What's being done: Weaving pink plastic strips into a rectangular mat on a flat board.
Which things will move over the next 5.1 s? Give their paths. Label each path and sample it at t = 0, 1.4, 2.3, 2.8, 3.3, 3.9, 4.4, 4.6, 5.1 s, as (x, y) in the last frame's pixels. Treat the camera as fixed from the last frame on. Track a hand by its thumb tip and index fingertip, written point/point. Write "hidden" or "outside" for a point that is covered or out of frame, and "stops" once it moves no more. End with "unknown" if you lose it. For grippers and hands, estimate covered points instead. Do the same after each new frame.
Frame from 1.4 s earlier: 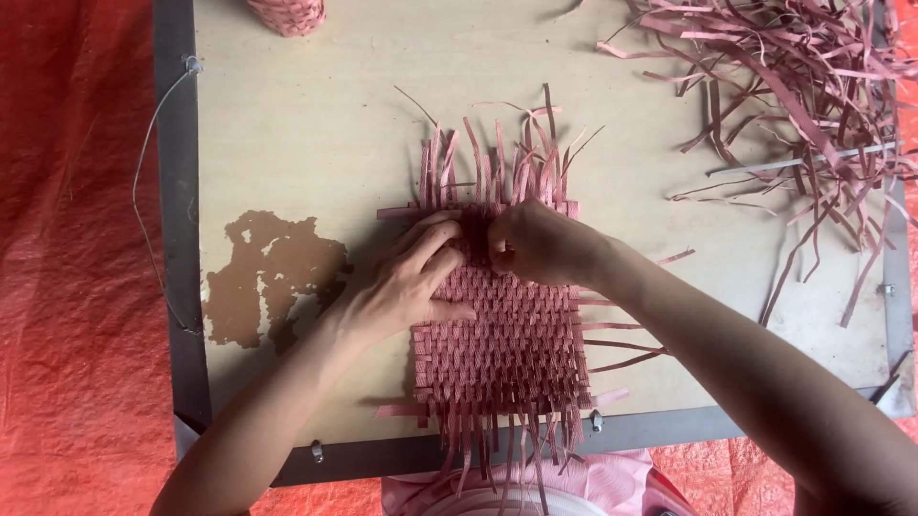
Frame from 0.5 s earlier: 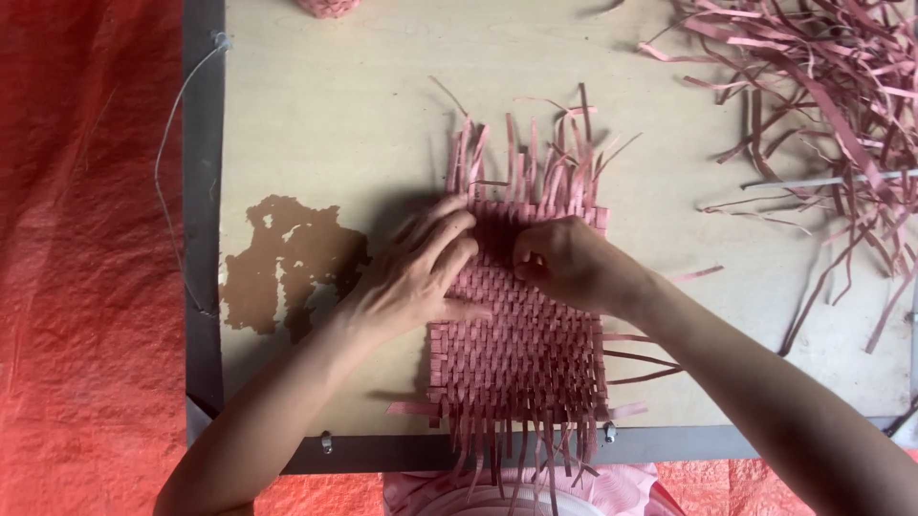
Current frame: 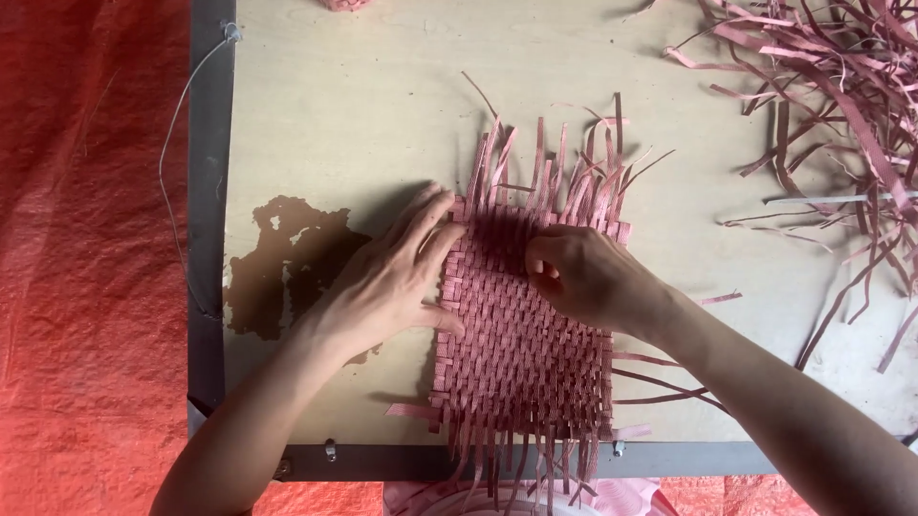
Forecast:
left hand: (462, 344)/(452, 232) (466, 341)/(457, 246) (467, 343)/(459, 250) (468, 342)/(462, 247) (464, 342)/(460, 247) (468, 341)/(461, 249) (467, 338)/(462, 250) (465, 340)/(462, 253) (494, 320)/(479, 261)
right hand: (542, 277)/(534, 273) (536, 294)/(534, 281) (537, 304)/(510, 279) (544, 286)/(540, 285) (546, 284)/(539, 277) (541, 284)/(537, 275) (517, 278)/(512, 271) (516, 281)/(508, 269) (532, 268)/(524, 254)

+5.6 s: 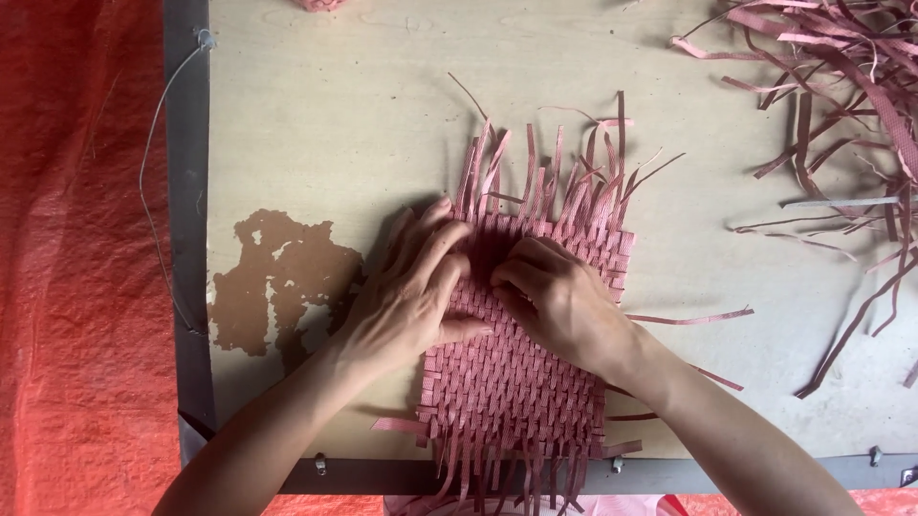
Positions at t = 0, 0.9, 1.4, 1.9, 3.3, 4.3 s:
left hand: (487, 331)/(458, 275) (484, 342)/(458, 255) (487, 338)/(461, 253) (486, 342)/(465, 241) (484, 342)/(461, 252) (491, 343)/(461, 254)
right hand: (504, 294)/(500, 286) (530, 275)/(523, 273) (543, 296)/(537, 287) (527, 296)/(527, 270) (530, 299)/(514, 298) (534, 303)/(532, 290)

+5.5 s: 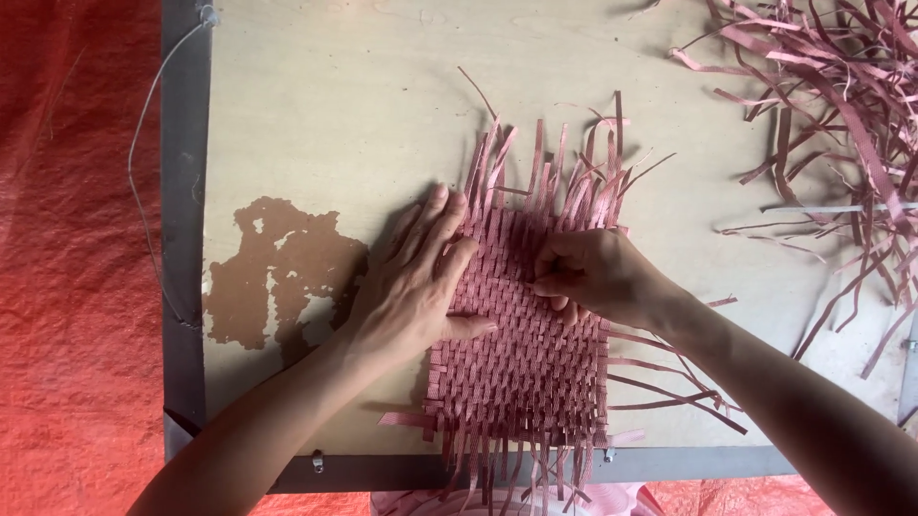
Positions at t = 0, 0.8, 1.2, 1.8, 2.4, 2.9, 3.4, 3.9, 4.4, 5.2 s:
left hand: (492, 335)/(467, 245) (494, 333)/(471, 242) (496, 336)/(472, 244) (494, 334)/(475, 244) (495, 331)/(474, 244) (504, 325)/(480, 224) (506, 322)/(471, 214) (505, 324)/(472, 212) (507, 324)/(471, 211) (510, 319)/(494, 237)

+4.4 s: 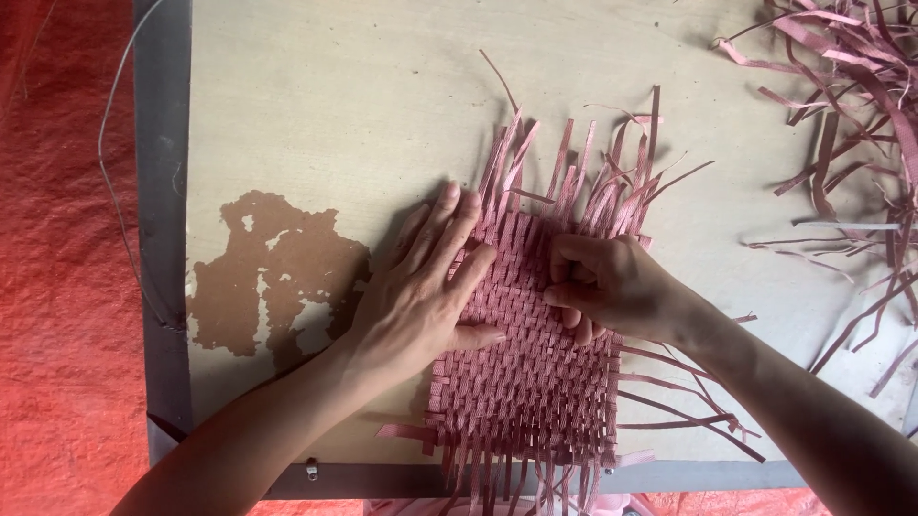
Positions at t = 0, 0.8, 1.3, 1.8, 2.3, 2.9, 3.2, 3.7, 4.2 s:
pink woven mat: (532, 340) (536, 339) (537, 342) (546, 339) (548, 339) (550, 339) (549, 340) (552, 339) (558, 340)
left hand: (516, 341)/(484, 220) (520, 336)/(511, 258) (478, 298)/(478, 290) (484, 294)/(477, 296) (475, 298)/(473, 295) (481, 301)/(476, 302) (484, 299)/(474, 287) (480, 292)/(476, 290) (482, 298)/(474, 299)
right hand: (549, 304)/(563, 303) (551, 301)/(563, 303) (573, 304)/(560, 294) (577, 303)/(568, 285) (577, 303)/(568, 290) (571, 299)/(562, 288) (573, 297)/(564, 286) (578, 301)/(567, 287) (576, 302)/(569, 300)

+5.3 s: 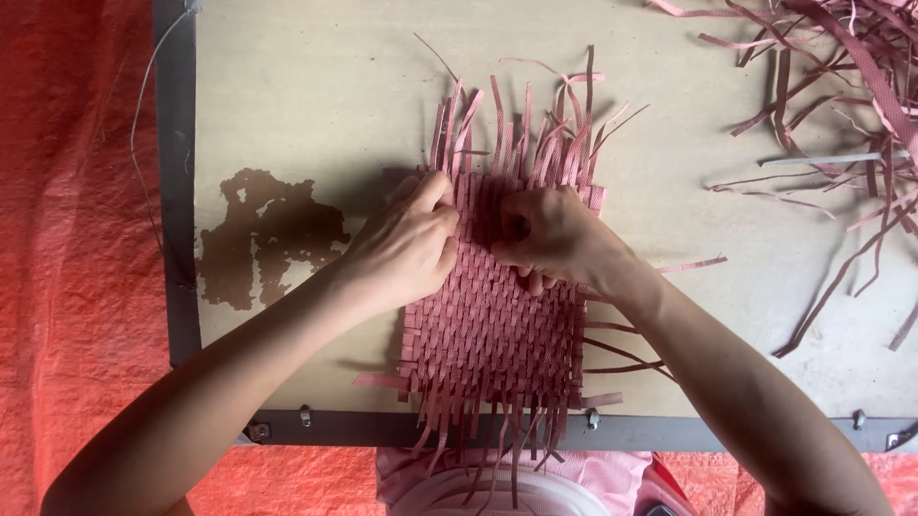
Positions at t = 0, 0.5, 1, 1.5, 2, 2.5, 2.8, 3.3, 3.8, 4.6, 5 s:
left hand: (442, 240)/(434, 241) (439, 243)/(435, 246) (442, 240)/(433, 245) (442, 240)/(435, 245) (456, 233)/(441, 244) (450, 228)/(438, 239) (449, 229)/(437, 238) (435, 230)/(434, 243) (434, 259)/(432, 224) (439, 269)/(430, 215) (436, 267)/(428, 232)
right hand: (486, 262)/(511, 258) (501, 255)/(508, 251) (592, 263)/(589, 258) (576, 241)/(585, 240) (584, 246)/(589, 242) (560, 243)/(565, 241) (519, 245)/(524, 240) (503, 236)/(503, 236) (445, 238)/(443, 243) (452, 250)/(464, 243) (448, 248)/(441, 252)

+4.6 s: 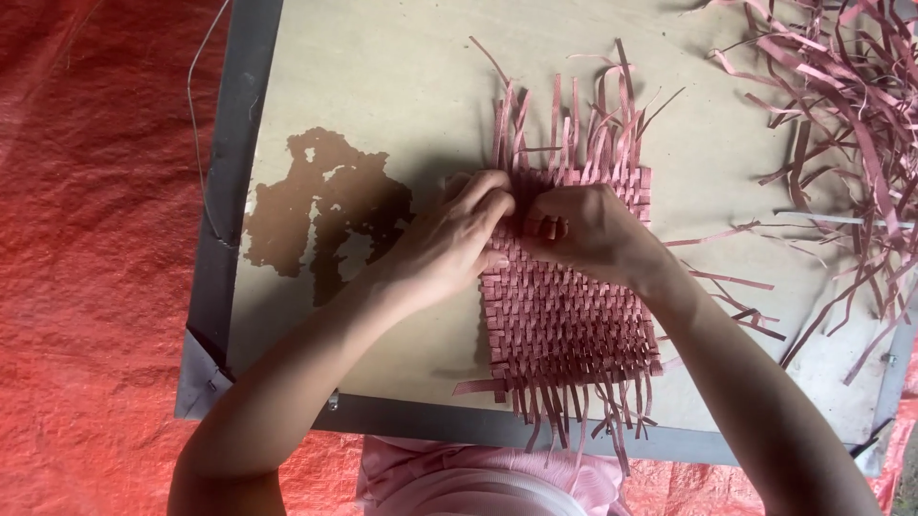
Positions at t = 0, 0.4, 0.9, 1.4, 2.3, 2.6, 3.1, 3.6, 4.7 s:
left hand: (503, 261)/(504, 207) (502, 258)/(503, 223) (499, 258)/(506, 218) (500, 256)/(507, 216) (501, 258)/(513, 224) stops

